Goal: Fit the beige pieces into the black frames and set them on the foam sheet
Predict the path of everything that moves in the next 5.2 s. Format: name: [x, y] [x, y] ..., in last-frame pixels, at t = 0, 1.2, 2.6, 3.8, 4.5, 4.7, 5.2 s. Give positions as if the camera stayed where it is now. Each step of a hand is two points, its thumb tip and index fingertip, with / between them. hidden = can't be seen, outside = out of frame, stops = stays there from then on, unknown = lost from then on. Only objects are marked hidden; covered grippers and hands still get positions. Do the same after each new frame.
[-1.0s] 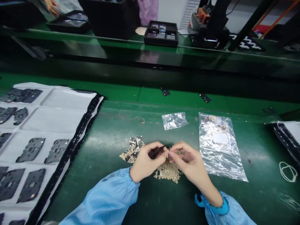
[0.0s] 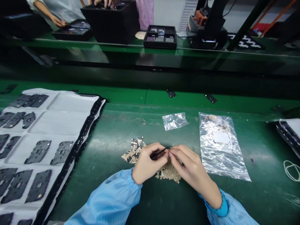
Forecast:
black plastic frame: [158, 154] [156, 150] [157, 153] [162, 162] [156, 151] [152, 146] [159, 142]
left hand: [166, 153]/[167, 156] [165, 150]/[165, 152] [163, 151]/[165, 153] [165, 158]/[174, 150] [165, 149]/[167, 147] [155, 143]/[155, 142] [160, 144]/[156, 134]
right hand: [173, 155]/[167, 155] [178, 150]/[174, 152] [173, 153]/[171, 156] [173, 151]/[172, 153] [176, 149]/[175, 151] [176, 149]/[172, 152] [177, 147]/[170, 155]

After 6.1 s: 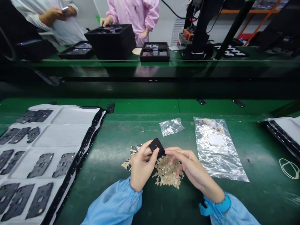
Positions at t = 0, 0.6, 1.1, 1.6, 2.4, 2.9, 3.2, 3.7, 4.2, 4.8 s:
black plastic frame: [157, 148] [160, 151] [161, 153] [162, 154] [162, 154] [163, 161] [167, 158] [168, 157] [163, 163] [177, 105]
left hand: [159, 150]/[155, 141] [161, 152]/[158, 143] [163, 154]/[160, 144] [163, 153]/[160, 144] [161, 153]/[161, 148] [163, 155]/[165, 155] [164, 158]/[167, 157] [164, 160]/[169, 159] [167, 161]/[170, 150] [119, 157]/[123, 148]
right hand: [174, 150]/[166, 154] [174, 152]/[167, 154] [169, 156]/[170, 159] [170, 159]/[171, 160] [170, 154]/[168, 155] [168, 159]/[163, 159] [175, 156]/[166, 159] [179, 161]/[168, 158] [165, 158]/[162, 160] [182, 110]/[180, 106]

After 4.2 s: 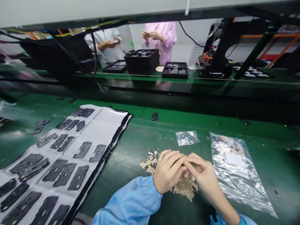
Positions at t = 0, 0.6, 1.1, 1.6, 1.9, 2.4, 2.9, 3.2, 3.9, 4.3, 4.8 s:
black plastic frame: [185, 164] [195, 119] [212, 125] stops
black plastic frame: [97, 153] [97, 153] [98, 149] [178, 169] [173, 171] [185, 183] [140, 161] [145, 157] [147, 158] [141, 160] [150, 167]
left hand: [184, 168]/[189, 157] [146, 153]/[149, 147] [104, 152]/[107, 149] [169, 169]/[172, 153] [170, 160]/[179, 154] [175, 167]/[185, 173] [151, 160]/[152, 160] [152, 159]/[148, 160] [154, 159]/[151, 161] [153, 161]/[152, 162] [166, 169]/[165, 164]
right hand: [183, 163]/[180, 165] [199, 124]/[196, 120] [188, 143]/[186, 140] [183, 177]/[178, 163] [183, 182]/[175, 166] [188, 168]/[183, 167] [193, 157]/[188, 158] [188, 161]/[183, 162] [188, 160]/[184, 162] [176, 165]/[173, 168] [165, 168]/[166, 168]

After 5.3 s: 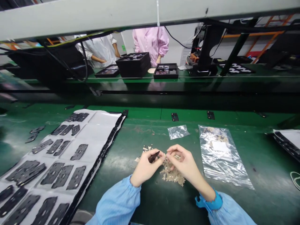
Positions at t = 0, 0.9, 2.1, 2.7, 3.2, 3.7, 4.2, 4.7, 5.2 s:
black plastic frame: [154, 157] [167, 153] [165, 154] [168, 156] [169, 157] [169, 160] [165, 151] [159, 150] [165, 144]
small beige piece: [165, 155] [177, 153] [176, 154] [176, 153] [182, 148] [178, 152] [177, 151] [176, 149] [172, 148]
left hand: [166, 157]/[165, 160] [174, 156]/[175, 157] [174, 154]/[176, 157] [174, 154]/[177, 157] [172, 156]/[174, 158] [175, 157]/[179, 153] [175, 150]/[176, 152] [164, 147]/[163, 146] [168, 145]/[167, 140]
right hand: [167, 155]/[167, 155] [180, 151]/[179, 155] [177, 154]/[176, 157] [176, 154]/[175, 157] [184, 146]/[184, 148] [178, 151]/[179, 154] [179, 150]/[178, 150] [180, 150]/[178, 151] [179, 150]/[172, 150]

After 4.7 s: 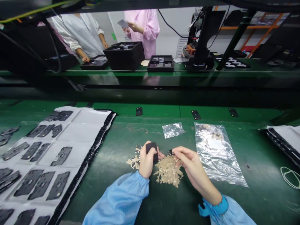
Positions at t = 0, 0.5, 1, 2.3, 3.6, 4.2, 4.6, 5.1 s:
black plastic frame: [152, 151] [159, 145] [160, 146] [163, 148] [163, 149] [166, 153] [167, 154] [165, 152]
left hand: [157, 148]/[157, 147] [162, 146]/[161, 140] [163, 147]/[162, 141] [167, 149]/[165, 143] [165, 150]/[162, 145] [169, 155]/[166, 154] [169, 156]/[167, 157] [167, 154]/[164, 150]
right hand: [175, 152]/[173, 152] [173, 152]/[166, 151] [172, 153]/[166, 155] [175, 151]/[171, 153] [176, 150]/[175, 150] stops

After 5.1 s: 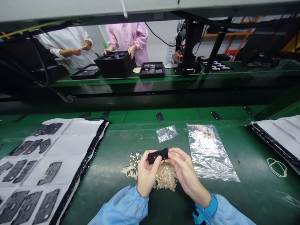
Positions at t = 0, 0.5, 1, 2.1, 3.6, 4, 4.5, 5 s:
black plastic frame: [158, 156] [160, 164] [158, 167] [162, 163] [159, 166] [151, 153] [153, 111] [154, 110]
black plastic frame: [85, 115] [85, 115] [85, 115] [85, 115] [85, 115] [85, 115] [94, 110] [96, 108]
left hand: [161, 158]/[158, 155] [158, 154]/[160, 152] [160, 158]/[157, 161] [161, 160]/[162, 160] [160, 157]/[163, 152] [153, 151]/[155, 140] [102, 105]/[102, 104] [106, 102]/[107, 102]
right hand: [170, 153]/[170, 152] [165, 158]/[164, 156] [164, 161]/[160, 160] [168, 161]/[162, 163] [166, 163]/[164, 161] [157, 149]/[158, 147] [156, 115]/[153, 116] [155, 114]/[155, 118]

